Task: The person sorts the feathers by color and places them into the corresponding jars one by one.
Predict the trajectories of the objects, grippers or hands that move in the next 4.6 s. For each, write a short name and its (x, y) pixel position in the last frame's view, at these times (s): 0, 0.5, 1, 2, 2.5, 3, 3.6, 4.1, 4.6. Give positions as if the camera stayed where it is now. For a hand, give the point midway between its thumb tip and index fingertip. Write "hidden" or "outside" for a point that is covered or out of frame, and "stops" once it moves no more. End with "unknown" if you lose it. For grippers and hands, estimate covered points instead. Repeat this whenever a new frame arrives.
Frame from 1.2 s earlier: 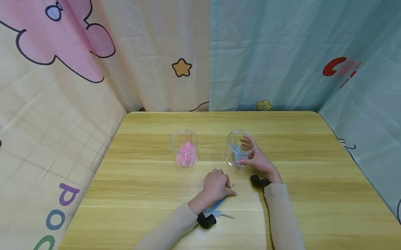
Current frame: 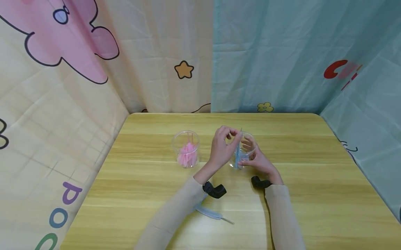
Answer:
blue feather: (238, 150) (240, 136) hidden hidden hidden hidden hidden hidden hidden
light blue feather: hidden (199, 200) (199, 200) (200, 199) (192, 204) (198, 195) (201, 198) (210, 182) (232, 129)
left hand: (239, 136) (238, 121) (227, 138) (209, 192) (210, 191) (211, 184) (210, 185) (217, 164) (219, 115)

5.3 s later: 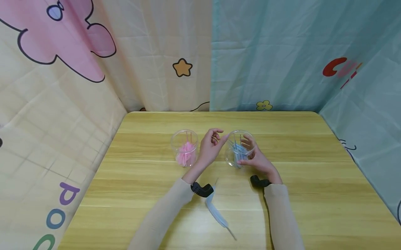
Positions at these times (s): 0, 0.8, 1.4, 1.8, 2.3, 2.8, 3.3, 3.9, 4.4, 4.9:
light blue feather: (211, 197) hidden hidden (230, 146) (241, 137) hidden hidden hidden hidden hidden
light blue feather: (219, 218) (219, 218) (219, 218) (219, 218) (219, 218) (219, 218) (219, 218) (225, 227) (218, 199) (223, 198)
left hand: (226, 136) (216, 185) (220, 174) (225, 135) (235, 126) (226, 143) (232, 205) (225, 225) (220, 202) (229, 202)

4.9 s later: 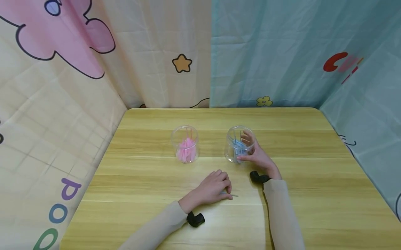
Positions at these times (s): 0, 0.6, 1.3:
light blue feather: (223, 193) (225, 163) hidden
left hand: (229, 197) (234, 162) (235, 119)

